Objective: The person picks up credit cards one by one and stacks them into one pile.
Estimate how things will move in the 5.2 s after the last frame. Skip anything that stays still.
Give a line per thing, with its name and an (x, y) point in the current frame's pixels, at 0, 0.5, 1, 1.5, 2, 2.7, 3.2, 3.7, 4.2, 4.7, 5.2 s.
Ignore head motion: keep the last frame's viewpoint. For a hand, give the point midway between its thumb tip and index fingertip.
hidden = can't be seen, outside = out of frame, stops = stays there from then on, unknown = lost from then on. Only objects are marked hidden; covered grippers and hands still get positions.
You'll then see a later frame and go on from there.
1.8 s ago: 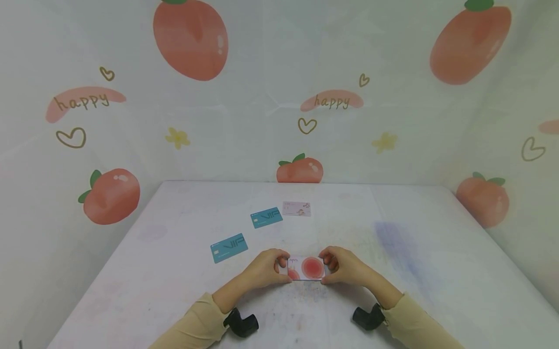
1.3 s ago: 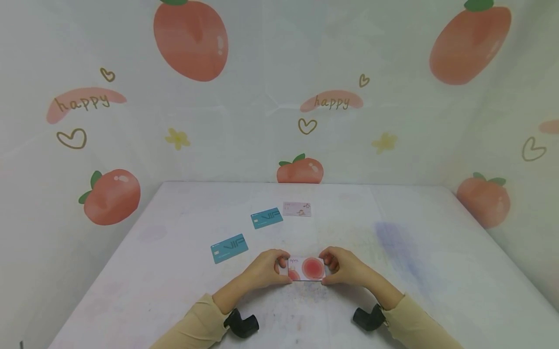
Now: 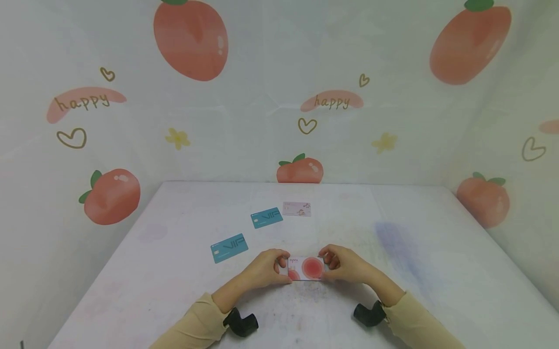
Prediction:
left hand: (289, 271) (289, 271) (286, 263) (282, 247) (279, 228) (280, 211) (284, 207) stops
right hand: (319, 269) (317, 267) (317, 258) (316, 246) (318, 230) (311, 216) (308, 211) stops

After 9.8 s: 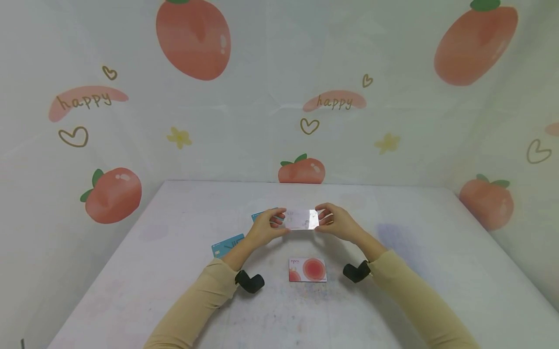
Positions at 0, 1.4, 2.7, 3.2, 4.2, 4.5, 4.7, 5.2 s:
pale pink patterned card: (301, 219) (303, 226) (304, 232) (305, 235) (306, 239) (306, 241) stops
left hand: (285, 221) (287, 228) (288, 235) (288, 237) (289, 241) stops
right hand: (314, 221) (316, 229) (317, 235) (317, 237) (318, 242) (319, 244) stops

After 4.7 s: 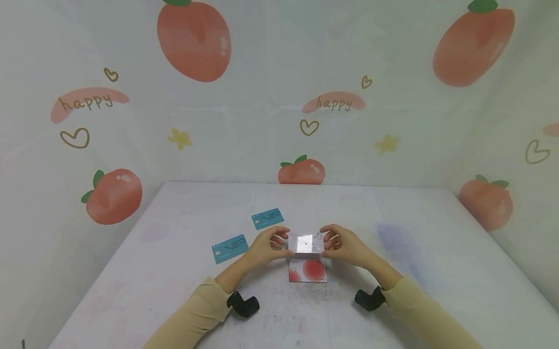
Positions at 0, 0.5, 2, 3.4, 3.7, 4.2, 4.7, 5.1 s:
pale pink patterned card: (306, 242) (306, 244) (307, 254) (307, 261) (307, 263) (308, 266) stops
left hand: (289, 243) (289, 245) (290, 255) (291, 264) (290, 266) (291, 268) stops
right hand: (319, 245) (319, 248) (321, 258) (321, 264) (321, 266) (321, 269) stops

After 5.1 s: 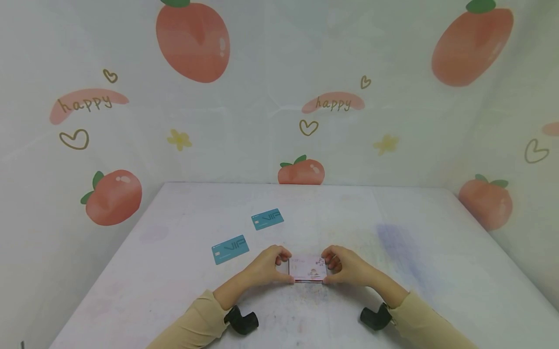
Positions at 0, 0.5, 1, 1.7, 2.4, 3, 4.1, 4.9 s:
left hand: (290, 271) (290, 272) (290, 273) (291, 273) (290, 274) (290, 274) (289, 270) (282, 258)
right hand: (321, 272) (321, 274) (321, 274) (321, 274) (321, 274) (321, 274) (320, 274) (315, 255)

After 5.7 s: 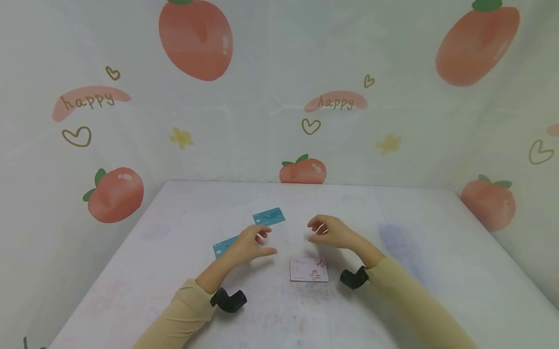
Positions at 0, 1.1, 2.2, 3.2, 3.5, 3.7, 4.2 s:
left hand: (271, 243) (250, 224) (252, 221) stops
right hand: (307, 236) (288, 219) (278, 217) stops

